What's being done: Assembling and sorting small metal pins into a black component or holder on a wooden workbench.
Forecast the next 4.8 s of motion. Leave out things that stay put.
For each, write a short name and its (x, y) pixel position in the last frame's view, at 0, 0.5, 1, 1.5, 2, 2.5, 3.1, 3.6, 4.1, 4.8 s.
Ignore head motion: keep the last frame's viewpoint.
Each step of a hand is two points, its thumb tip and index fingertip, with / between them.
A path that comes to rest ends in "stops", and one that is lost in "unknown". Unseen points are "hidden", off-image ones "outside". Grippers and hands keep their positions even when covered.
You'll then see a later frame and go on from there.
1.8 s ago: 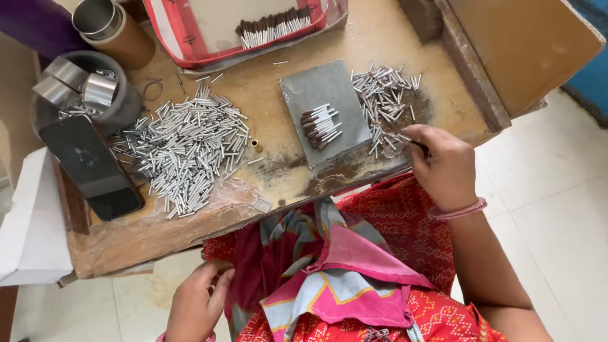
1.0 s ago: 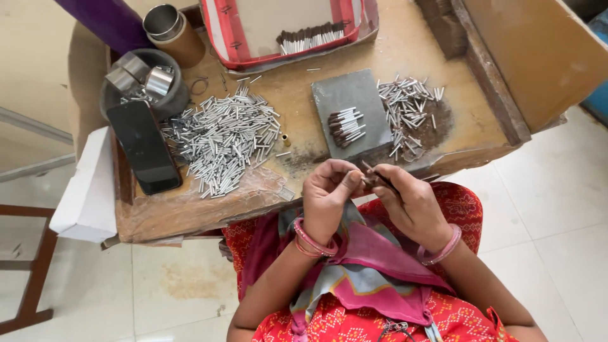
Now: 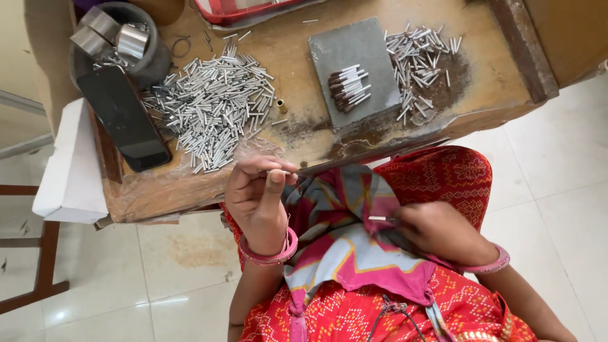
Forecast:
thin dark metal blade tool: (388, 219) (524, 134) (410, 188) (402, 203) (401, 207) (411, 202) (464, 157) (526, 138) (500, 144) (506, 138)
silver ferrule with brown bristles: (283, 172) (335, 182) (379, 191) (386, 197) (387, 201) (387, 201) (362, 188) (376, 193) (377, 194) (369, 191)
left hand: (274, 169)/(271, 165) (335, 185)/(326, 179) (374, 184)/(372, 182) (382, 197)/(380, 195) (383, 203)/(381, 197) (381, 195)/(378, 195) (366, 190)/(363, 187) (380, 196)/(374, 191) (381, 198)/(377, 193) (374, 194)/(369, 189)
right hand: (399, 232)/(400, 222) (506, 142)/(511, 141) (407, 203)/(407, 183) (389, 207)/(397, 204) (388, 211)/(393, 209) (394, 207)/(394, 208) (455, 157)/(456, 155) (511, 144)/(498, 135) (484, 142)/(483, 146) (458, 180)/(454, 175)

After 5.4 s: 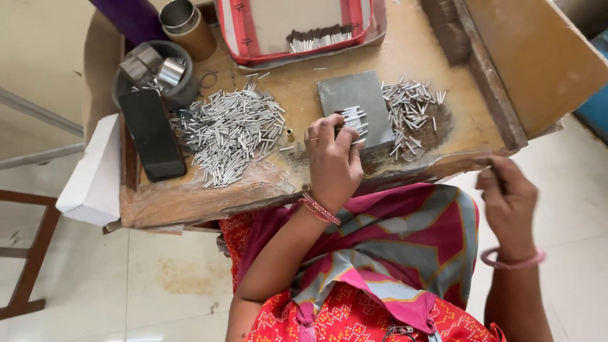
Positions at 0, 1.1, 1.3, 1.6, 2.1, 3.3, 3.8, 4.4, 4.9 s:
thin dark metal blade tool: (496, 173) (387, 165) (384, 173) (387, 199) (404, 221) (409, 232) (426, 176) (427, 187) (407, 197)
silver ferrule with brown bristles: hidden (369, 156) (368, 165) (369, 189) (388, 213) (387, 222) (375, 175) (352, 136) (352, 136)
silver ferrule with brown bristles: hidden hidden hidden hidden hidden hidden hidden (406, 174) (390, 188)
left hand: (360, 144)/(356, 140) (364, 153)/(364, 150) (365, 163)/(366, 159) (369, 187)/(371, 184) (384, 217)/(389, 213) (383, 217)/(380, 215) (373, 178)/(371, 175) (401, 179)/(396, 162) (387, 182)/(384, 180)
right hand: (486, 171)/(484, 164) (402, 177)/(385, 152) (395, 181)/(381, 158) (387, 202)/(377, 178) (388, 220)/(391, 211) (390, 224)/(394, 222) (411, 166)/(417, 162) (407, 176)/(409, 173) (397, 193)/(393, 181)

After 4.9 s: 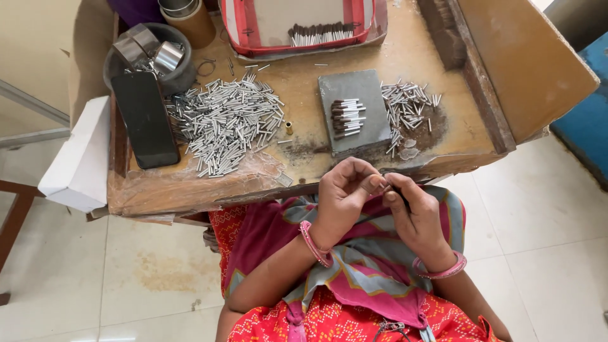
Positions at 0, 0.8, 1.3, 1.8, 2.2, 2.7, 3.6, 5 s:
thin dark metal blade tool: (399, 195) (400, 203) (409, 209) (404, 219) (410, 221) (441, 125) (396, 174) (408, 216)
silver ferrule with brown bristles: (383, 185) (378, 191) (386, 199) (387, 204) (390, 207) (364, 157) hidden hidden
silver ferrule with brown bristles: hidden hidden hidden hidden hidden hidden (384, 166) (387, 204)
left hand: (380, 179)/(377, 178) (373, 182)/(367, 183) (380, 194)/(379, 193) (384, 198)/(384, 196) (389, 202)/(384, 199) (363, 160)/(360, 158) (378, 162)/(380, 162) (381, 202)/(380, 198)
right hand: (389, 191)/(385, 179) (386, 199)/(384, 190) (386, 202)/(393, 200) (386, 214)/(388, 209) (394, 210)/(397, 209) (433, 123)/(441, 123) (398, 177)/(392, 166) (390, 208)/(391, 208)

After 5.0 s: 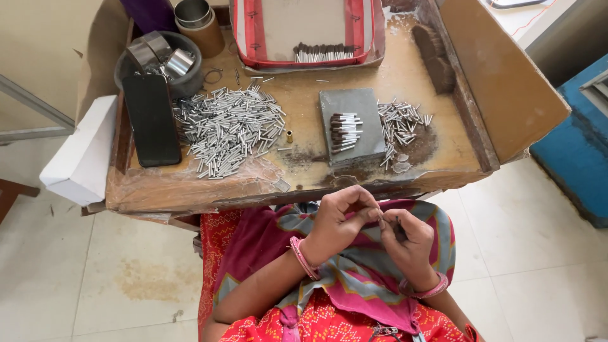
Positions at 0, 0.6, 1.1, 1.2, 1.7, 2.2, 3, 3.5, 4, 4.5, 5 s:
thin dark metal blade tool: (399, 229) (393, 237) (395, 237) (396, 236) (396, 177) (435, 153) (411, 169) (413, 209) (416, 215) (414, 225) (409, 225)
silver ferrule with brown bristles: (380, 216) (376, 221) (378, 225) (377, 222) (350, 158) (342, 150) stops
silver ferrule with brown bristles: hidden hidden hidden hidden hidden (407, 144) (396, 154) (400, 196) (395, 200) (396, 208) (392, 210)
left hand: (375, 214)/(374, 210) (372, 215)/(374, 212) (376, 217)/(372, 217) (376, 216)/(372, 215) (354, 160)/(350, 154) (395, 149)/(392, 135) (395, 155)/(393, 157) (393, 198)/(397, 194) (388, 190)/(389, 191) (394, 207)/(390, 201) (390, 205)/(387, 200)
right hand: (382, 221)/(383, 220) (377, 230)/(376, 224) (381, 226)/(382, 224) (380, 226)/(381, 223) (388, 170)/(396, 164) (412, 150)/(415, 151) (408, 172)/(406, 146) (396, 199)/(394, 190) (394, 206)/(399, 205) (395, 217)/(398, 211) (393, 214)/(392, 212)

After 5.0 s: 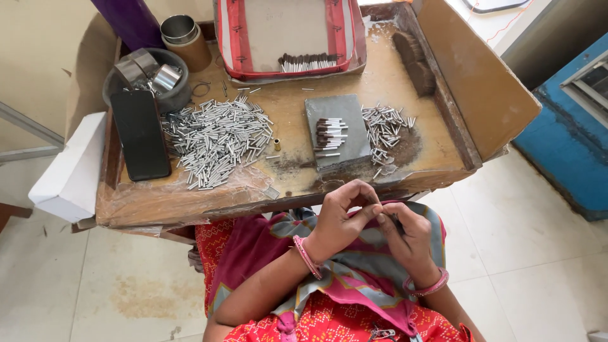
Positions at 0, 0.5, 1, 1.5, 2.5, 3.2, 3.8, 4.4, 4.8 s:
thin dark metal blade tool: (398, 224) (380, 179) (391, 185) (371, 197) (399, 235) (396, 251) (389, 254) (392, 247) (396, 245)
silver ferrule with brown bristles: (380, 211) (327, 130) hidden hidden hidden hidden hidden hidden hidden
silver ferrule with brown bristles: hidden hidden (374, 175) (359, 185) (380, 224) (370, 223) (367, 223) (371, 227) (377, 231)
left hand: (378, 206)/(375, 201) (331, 151)/(324, 136) (367, 189)/(371, 179) (359, 183)/(358, 181) (374, 220)/(376, 215) (371, 223)/(373, 223) (368, 221)/(368, 228) (372, 228)/(367, 227) (374, 224)/(370, 223)
right hand: (382, 214)/(381, 213) (382, 179)/(381, 175) (378, 184)/(375, 184) (376, 203)/(366, 185) (382, 224)/(385, 222) (381, 234)/(381, 230) (371, 244)/(372, 244) (374, 240)/(377, 231) (382, 235)/(381, 232)

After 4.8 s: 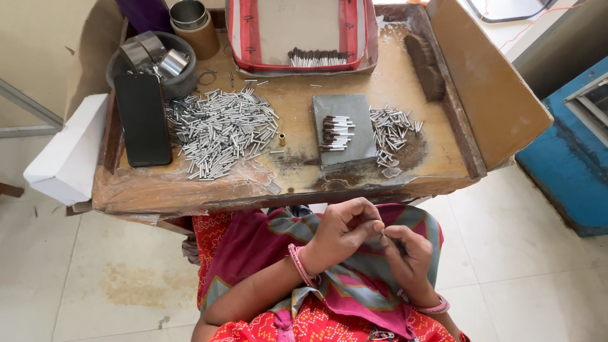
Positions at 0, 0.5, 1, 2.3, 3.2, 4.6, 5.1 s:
thin dark metal blade tool: (400, 248) (398, 244) (395, 245) (422, 216) (399, 169) (369, 210) (393, 228)
silver ferrule with brown bristles: (382, 232) (381, 226) (366, 218) (355, 211) hidden (329, 153) (329, 153)
silver ferrule with brown bristles: hidden hidden hidden hidden (385, 158) (351, 184) (376, 212)
left hand: (380, 225)/(377, 224) (379, 229)/(379, 223) (367, 216)/(366, 219) (357, 215)/(353, 210) (358, 150)/(360, 142) (348, 178)/(348, 178) (373, 209)/(373, 205)
right hand: (386, 237)/(385, 234) (385, 235)/(382, 230) (378, 238)/(378, 235) (408, 203)/(401, 208) (385, 162)/(394, 156) (375, 218)/(372, 196) (377, 217)/(379, 214)

